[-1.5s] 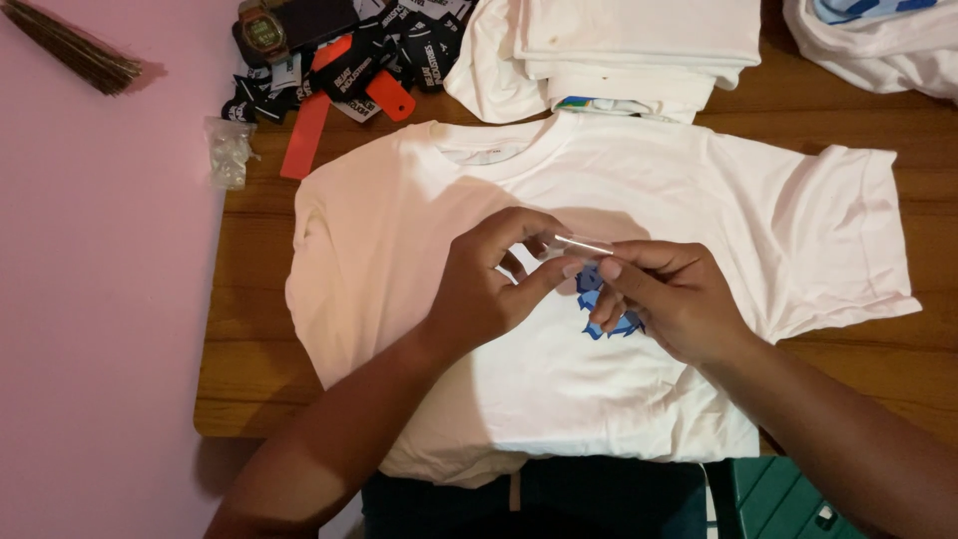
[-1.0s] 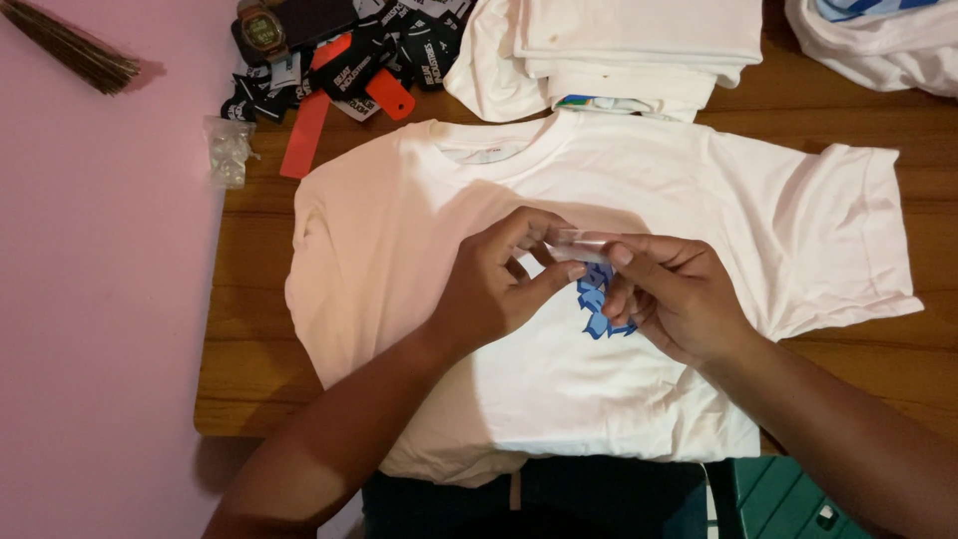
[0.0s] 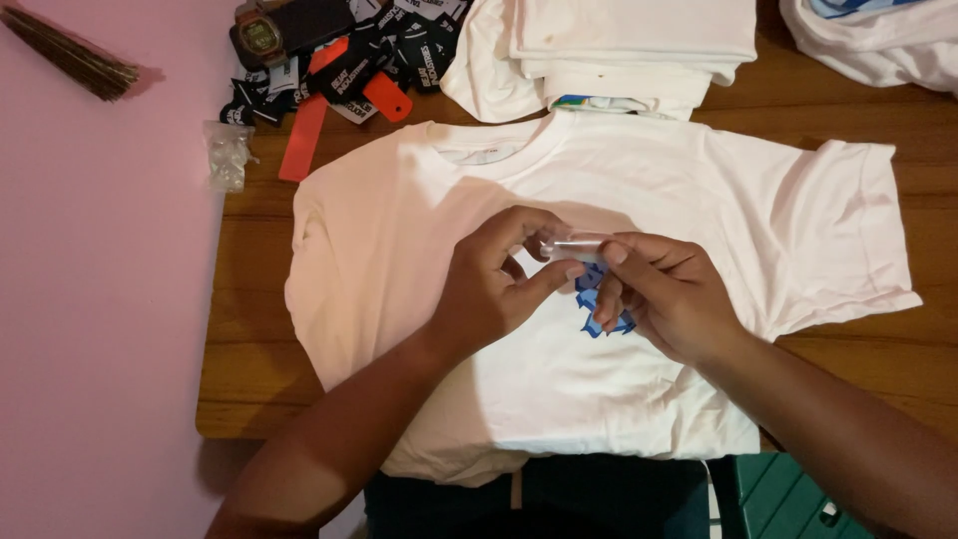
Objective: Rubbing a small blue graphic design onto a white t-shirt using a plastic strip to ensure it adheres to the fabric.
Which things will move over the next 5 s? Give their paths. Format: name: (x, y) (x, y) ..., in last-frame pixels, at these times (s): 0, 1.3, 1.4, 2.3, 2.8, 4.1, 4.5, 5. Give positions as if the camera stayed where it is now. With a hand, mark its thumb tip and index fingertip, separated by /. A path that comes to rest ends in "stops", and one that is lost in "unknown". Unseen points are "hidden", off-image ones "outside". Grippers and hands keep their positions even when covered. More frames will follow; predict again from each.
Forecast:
left hand: (574, 265)/(563, 233) (577, 266)/(564, 239) (574, 266)/(565, 238) (575, 268)/(566, 239) (579, 270)/(571, 247) (574, 262)/(582, 255) (567, 258)/(577, 253) (581, 289)/(567, 224)
right hand: (615, 255)/(586, 245) (617, 260)/(589, 253) (617, 264)/(589, 255) (599, 279)/(580, 256) (605, 271)/(583, 266) (587, 288)/(568, 275) (593, 281)/(570, 266) (602, 273)/(580, 257)

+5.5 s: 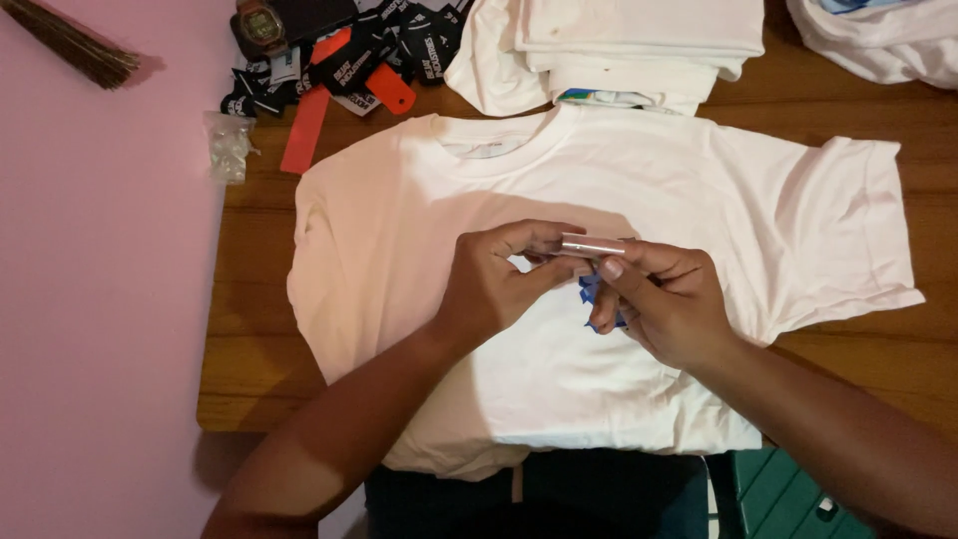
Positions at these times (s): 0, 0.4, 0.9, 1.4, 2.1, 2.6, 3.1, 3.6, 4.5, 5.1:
left hand: (583, 269)/(576, 235) (584, 273)/(578, 238) (583, 280)/(577, 235) (577, 267)/(582, 238) (587, 274)/(590, 241) (577, 272)/(557, 191) (572, 260)/(564, 246) (560, 255)/(570, 243) (571, 257)/(566, 256) (584, 288)/(583, 223)
right hand: (609, 270)/(587, 246) (608, 265)/(586, 244) (608, 257)/(583, 252) (600, 276)/(581, 253) (603, 279)/(587, 260) (612, 257)/(593, 241) (615, 251)/(591, 234) (626, 273)/(602, 246) (625, 262)/(603, 238) (606, 267)/(584, 254)

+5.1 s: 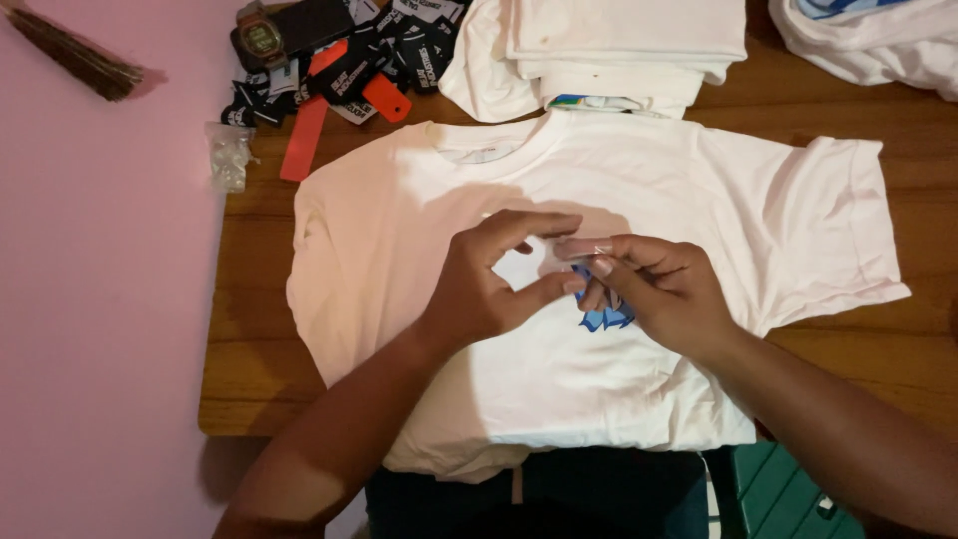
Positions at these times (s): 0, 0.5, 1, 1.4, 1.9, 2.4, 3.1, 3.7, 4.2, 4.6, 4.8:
clear plastic tape strip: (584, 249) (577, 259) (588, 260) (587, 263) (611, 222) (607, 234) (593, 246) (592, 253) (614, 233) (600, 248) (650, 207)
left hand: (577, 285)/(574, 222) (571, 261)/(579, 246) (580, 270)/(585, 239) (574, 286)/(565, 193) (570, 283)/(562, 217) (522, 353)/(521, 261) (585, 303)/(578, 185) (598, 305)/(584, 180) (600, 304)/(585, 179) (605, 297)/(577, 186) (606, 300)/(577, 184)
right hand: (599, 266)/(577, 253) (587, 277)/(566, 263) (595, 281)/(575, 258) (596, 280)/(573, 259) (630, 227)/(618, 236) (581, 311)/(577, 243) (576, 344)/(570, 243) (584, 352)/(572, 252) (617, 324)/(601, 254) (606, 325)/(585, 249) (684, 252)/(646, 246)

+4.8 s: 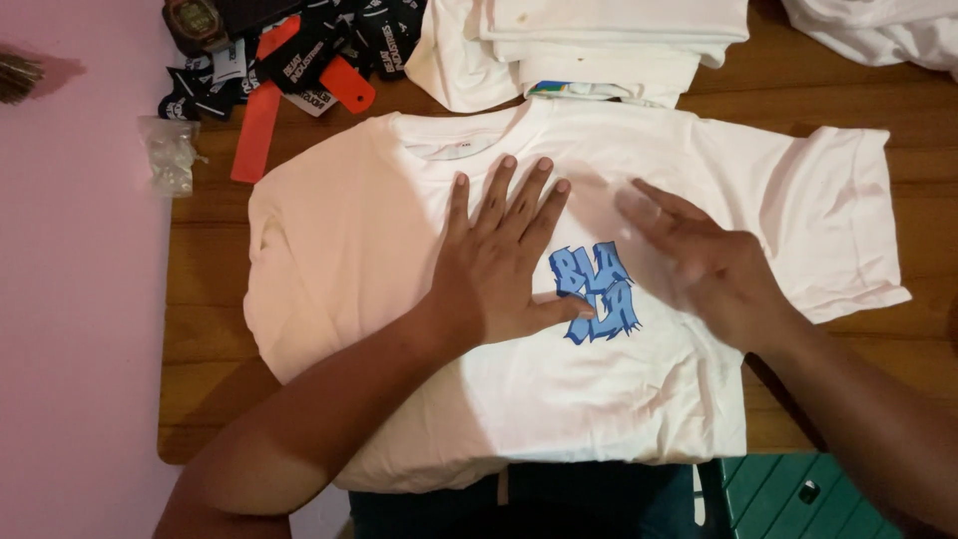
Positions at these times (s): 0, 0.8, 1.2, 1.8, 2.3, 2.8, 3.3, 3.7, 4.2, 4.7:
clear plastic tape strip: (641, 214) (627, 230) (663, 206) (596, 257) (580, 271) (573, 271) (575, 270) (643, 220) (589, 264) (586, 260)
left hand: (592, 308)/(561, 181) (594, 317)/(583, 195) (592, 317)/(581, 197) (590, 346)/(577, 188) (574, 350)/(552, 187) (574, 352)/(551, 187) (573, 353)/(554, 187) (601, 314)/(587, 188) (596, 312)/(594, 195) (601, 314)/(592, 195)
right hand: (678, 267)/(635, 257) (637, 307)/(623, 280) (689, 265)/(680, 292) (595, 356)/(579, 262) (590, 352)/(565, 269) (593, 364)/(562, 273) (592, 354)/(563, 266) (636, 302)/(626, 227) (603, 340)/(569, 265) (618, 342)/(575, 269)

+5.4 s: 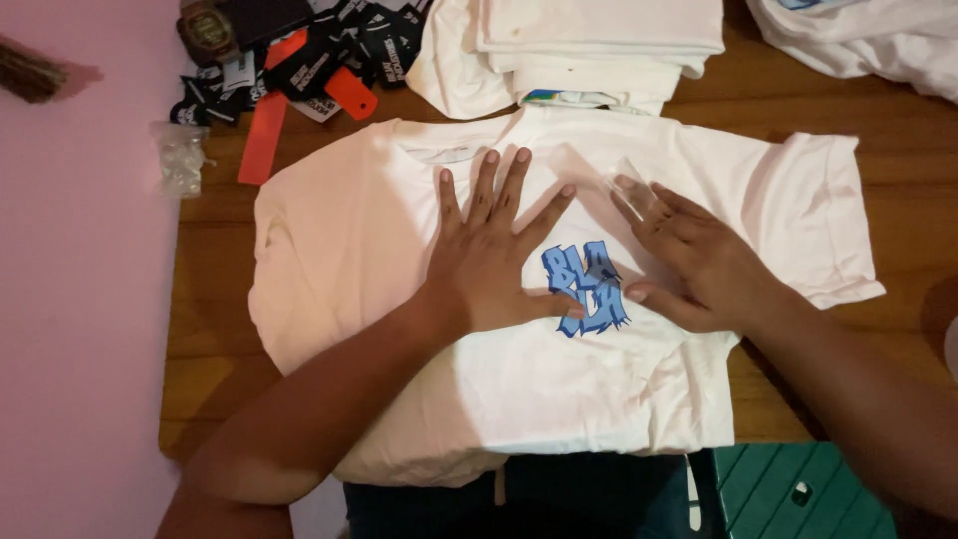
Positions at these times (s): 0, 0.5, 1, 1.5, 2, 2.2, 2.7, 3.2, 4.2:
clear plastic tape strip: (633, 192) (630, 187) (614, 224) (615, 251) (613, 247) (613, 252) (602, 251) (611, 255) (565, 280)
left hand: (586, 310)/(569, 183) (589, 309)/(567, 190) (604, 313)/(592, 216) (605, 314)/(597, 202) (605, 313)/(598, 201) (606, 312)/(599, 200) (603, 311)/(595, 197) (607, 314)/(595, 198) (565, 338)/(553, 211)
right hand: (626, 296)/(623, 198) (613, 333)/(618, 191) (620, 330)/(600, 222) (628, 326)/(597, 255) (635, 314)/(600, 250) (643, 311)/(601, 251) (624, 328)/(587, 250) (645, 310)/(598, 258) (581, 359)/(543, 285)

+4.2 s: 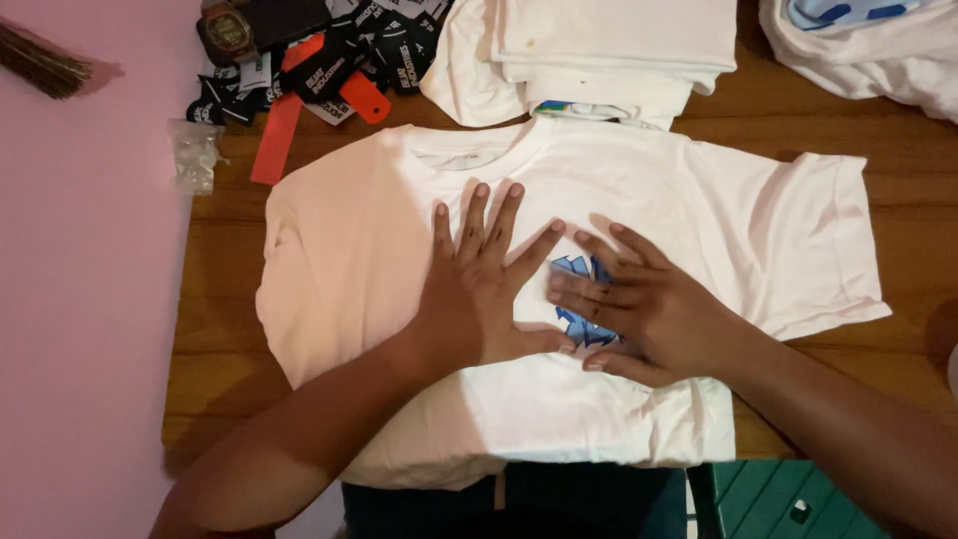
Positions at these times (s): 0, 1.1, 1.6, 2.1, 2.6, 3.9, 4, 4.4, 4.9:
clear plastic tape strip: (572, 290) (598, 277) (581, 289) (577, 287) (613, 270) (591, 289) (590, 292) (596, 284) (684, 221)
left hand: (568, 347)/(561, 221) (571, 349)/(564, 220) (570, 351)/(560, 222) (569, 348)/(560, 222) (572, 347)/(561, 222) (585, 332)/(584, 229) (584, 331)/(584, 227) (586, 331)/(582, 229) (567, 340)/(579, 247)
right hand: (585, 369)/(550, 295) (621, 360)/(594, 288) (600, 368)/(561, 295) (607, 369)/(568, 301) (628, 338)/(594, 275) (622, 368)/(580, 301) (620, 368)/(573, 297) (626, 351)/(582, 289) (685, 273)/(673, 226)

